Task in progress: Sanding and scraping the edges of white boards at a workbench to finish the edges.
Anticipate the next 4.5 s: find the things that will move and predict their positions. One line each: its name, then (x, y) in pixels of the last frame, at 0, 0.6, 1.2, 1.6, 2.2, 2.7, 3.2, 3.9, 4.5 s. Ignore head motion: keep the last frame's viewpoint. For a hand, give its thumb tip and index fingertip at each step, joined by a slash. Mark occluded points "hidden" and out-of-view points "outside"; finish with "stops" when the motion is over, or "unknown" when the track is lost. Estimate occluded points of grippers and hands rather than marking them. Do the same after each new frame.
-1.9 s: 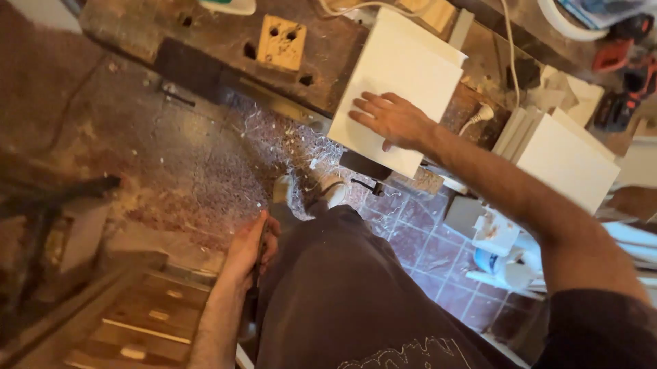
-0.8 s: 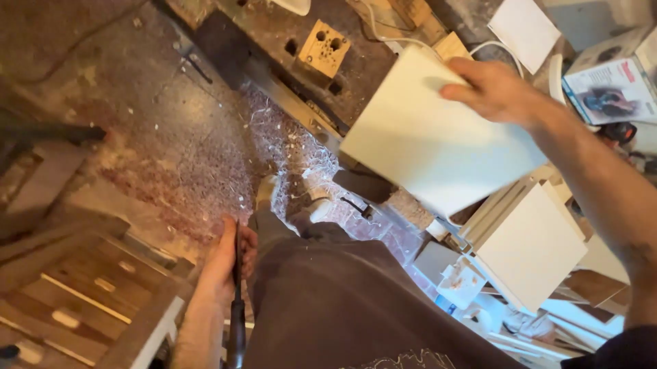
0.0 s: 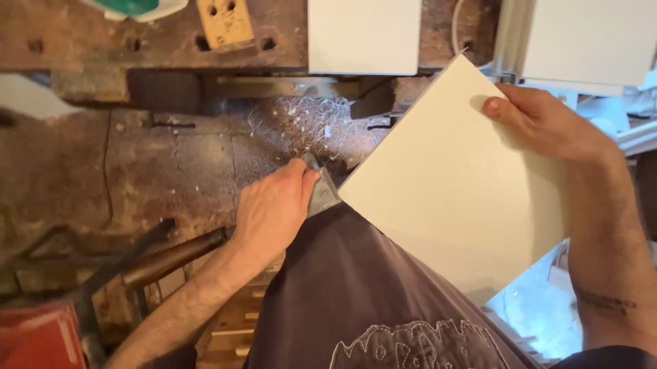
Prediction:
wide chisel with wooden handle: (241, 228) (296, 213) (385, 119) (396, 131) (411, 219) (428, 207) (429, 205) (420, 205) (365, 180)
white board: (457, 179) (485, 191) (511, 205) (572, 200) (491, 203) (469, 198) (470, 194) (469, 188) (461, 199)
left hand: (315, 174)/(296, 189) (378, 175)/(356, 177) (510, 41)/(481, 48) (420, 21)/(413, 37) (445, 190)/(443, 184) (461, 187)/(459, 170) (463, 183)/(456, 170) (453, 195)/(440, 202) (403, 165)/(387, 165)
right hand: (487, 101)/(481, 116) (512, 111)/(499, 126) (528, 133)/(536, 142) (604, 194)/(651, 178) (481, 214)/(500, 201) (465, 216)/(487, 208) (476, 208)/(489, 210) (471, 209)/(486, 223) (438, 245)/(469, 218)

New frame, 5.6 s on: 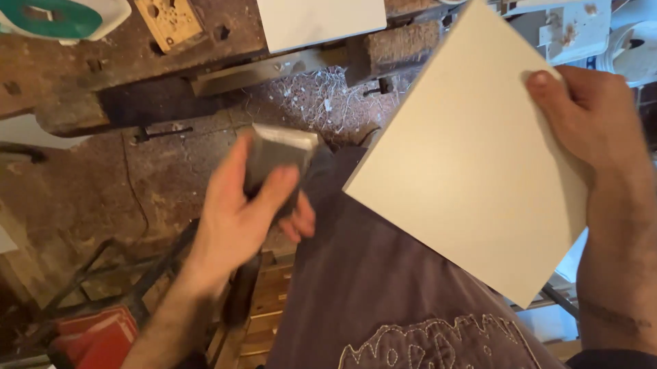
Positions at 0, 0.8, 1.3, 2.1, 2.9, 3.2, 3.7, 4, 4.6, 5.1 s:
wide chisel with wooden handle: (263, 205) (321, 249) (320, 238) (349, 147) (365, 183) (356, 193) (356, 186) (349, 188) (311, 146) (347, 130)
white board: (472, 159) (501, 159) (502, 153) (501, 157) (470, 172) (453, 179) (447, 181) (442, 180) (425, 173) (430, 170)
left hand: (292, 171)/(295, 147) (350, 206)/(354, 198) (355, 199)/(357, 211) (396, 91)/(401, 113) (391, 136)/(396, 143) (394, 144)/(402, 151) (390, 133)/(396, 144) (394, 146)/(399, 162) (358, 124)/(353, 125) (374, 148)/(378, 136)
right hand: (534, 74)/(566, 114) (598, 82)/(602, 99) (570, 76)/(584, 103) (531, 90)/(576, 72) (483, 200)/(503, 196) (458, 205)/(478, 201) (448, 208)/(467, 199) (442, 209)/(455, 202) (441, 216)/(455, 215) (444, 254)/(431, 206)

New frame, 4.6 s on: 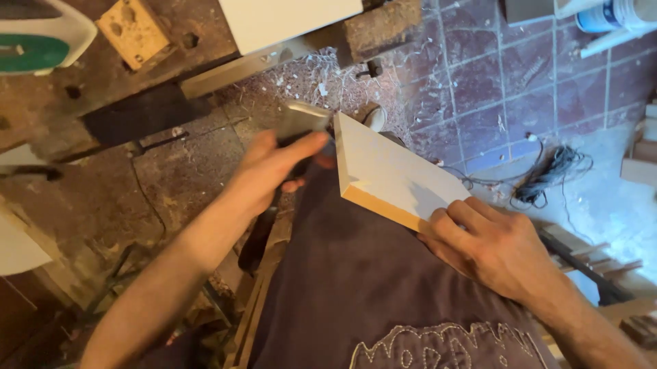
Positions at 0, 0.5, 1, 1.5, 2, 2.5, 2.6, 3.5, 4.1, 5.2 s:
wide chisel with wooden handle: (282, 169) (321, 144) (299, 135) (295, 265) (303, 258) (305, 257) (310, 250) (265, 199) (310, 218) (343, 175)
white board: (406, 184) (413, 179) (452, 146) (496, 126) (498, 132) (488, 133) (485, 136) outside outside outside
left hand: (327, 142)/(327, 139) (349, 162)/(355, 145) (334, 139)/(289, 62) (316, 235)/(324, 212) (328, 228)/(333, 206) (336, 227)/(342, 215) (344, 226)/(339, 228) (268, 205)/(264, 206) (316, 220)/(309, 220) (349, 175)/(342, 179)
right hand: (425, 229)/(439, 228) (429, 270)/(415, 216) (494, 65)/(513, 86) (563, 51)/(571, 27) (569, 59)/(590, 40) (558, 67)/(577, 61) (540, 73)/(560, 62) outside outside outside

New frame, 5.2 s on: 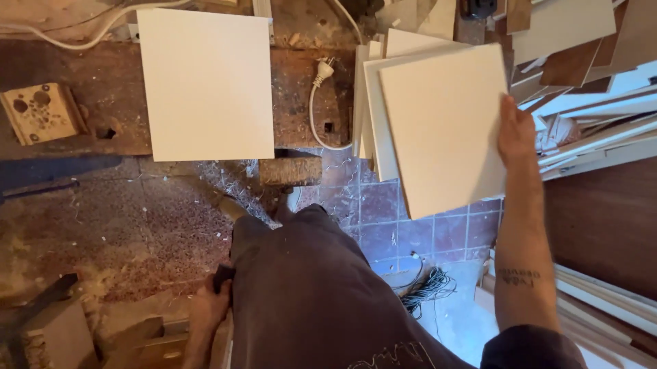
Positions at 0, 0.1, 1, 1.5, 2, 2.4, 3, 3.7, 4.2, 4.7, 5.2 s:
wide chisel with wooden handle: (222, 279) (217, 278) (200, 285) (201, 293) (206, 290) (198, 291) (130, 306) (34, 302) (1, 321) (86, 329) (126, 331)
white board: (447, 128) (436, 117) (443, 106) (438, 108) (443, 110) (442, 103) (420, 105) (420, 105) (420, 105) hidden hidden
white board: (207, 86) (207, 86) (207, 86) (207, 86) (207, 86) (207, 86) (207, 86) (188, 83) (199, 281) (256, 320) (263, 337)
left hand: (227, 282)/(221, 282) (223, 278)/(217, 280) (204, 283)/(199, 287) (205, 293)/(203, 297) (210, 291)/(205, 295) (202, 292)/(199, 293) (133, 305)/(136, 305) (30, 290)/(43, 299) (4, 316)/(46, 277) (103, 324)/(123, 313) (150, 325)/(150, 328)
right hand: (509, 96)/(499, 118) (499, 84)/(490, 108) (477, 109)/(500, 118) (460, 114)/(489, 109) (474, 113)/(492, 120) (474, 107)/(496, 115) (258, 57)/(289, 51) outside (213, 191)/(229, 194) (288, 251)/(293, 267) (284, 270)/(288, 272)

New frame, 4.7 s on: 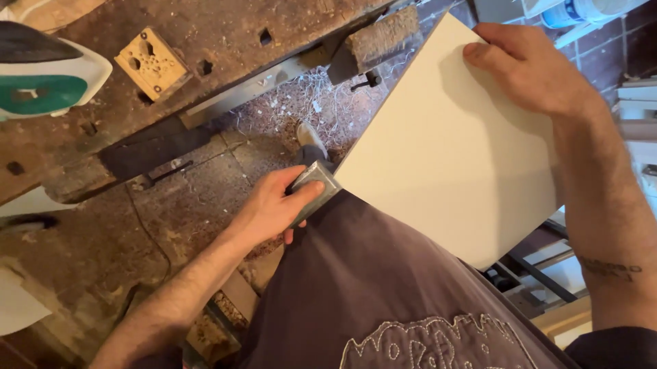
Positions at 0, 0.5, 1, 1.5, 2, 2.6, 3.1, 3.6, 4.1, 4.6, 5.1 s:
wide chisel with wooden handle: (306, 198) (345, 181) (404, 76) (422, 195) (422, 210) (418, 212) (403, 208) (356, 171) (383, 160) (345, 158) (352, 234)
white board: (452, 149) (470, 159) (491, 171) (486, 162) (436, 171) (429, 173) (419, 178) (418, 190) (454, 186) (477, 174) (505, 161)
left hand: (321, 185)/(325, 183) (365, 167)/(362, 176) outside/(459, 2) (459, 157)/(444, 159) (458, 183)/(452, 178) (448, 177)/(448, 183) (439, 194)/(436, 209) (402, 151)/(391, 158) (405, 183)/(394, 128) (368, 154)/(363, 124) (380, 204)/(386, 195)
right hand: (473, 49)/(481, 70) (485, 62)/(481, 74) (486, 104)/(488, 93) (508, 183)/(545, 174) (479, 186)/(488, 199) (469, 188)/(485, 202) (442, 207)/(463, 206) (418, 229)/(441, 208) (461, 198)/(450, 174) (523, 104)/(536, 133) (576, 98)/(606, 140)

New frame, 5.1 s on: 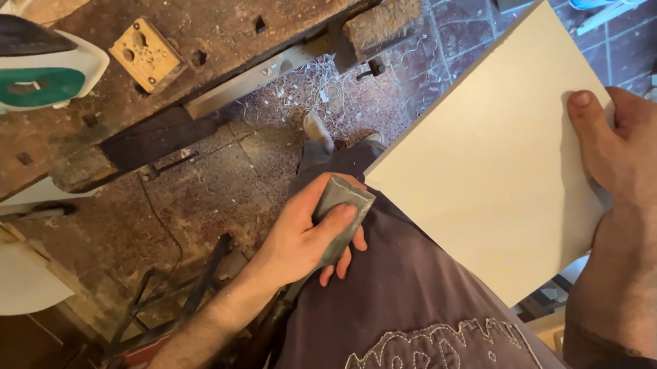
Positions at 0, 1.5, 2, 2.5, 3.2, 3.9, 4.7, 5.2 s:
wide chisel with wooden handle: (323, 236) (322, 216) (336, 203) (373, 141) (387, 198) (355, 200) (342, 199) (285, 203)
white board: (498, 159) (496, 151) (502, 164) (500, 178) (493, 172) (444, 191) (432, 193) (432, 204)
left hand: (353, 206)/(361, 195) (356, 189)/(348, 201) (368, 182)/(330, 196) (420, 104)/(420, 107) (423, 152)/(429, 156) (392, 153)/(400, 159) (381, 188)/(362, 207) (354, 219)/(311, 240)
right hand: (574, 92)/(606, 138) (571, 86)/(616, 132) (551, 98)/(594, 130) (538, 111)/(582, 118) (507, 203)/(539, 212) (446, 212)/(480, 215) (438, 220)/(467, 230) (454, 239)/(459, 237)

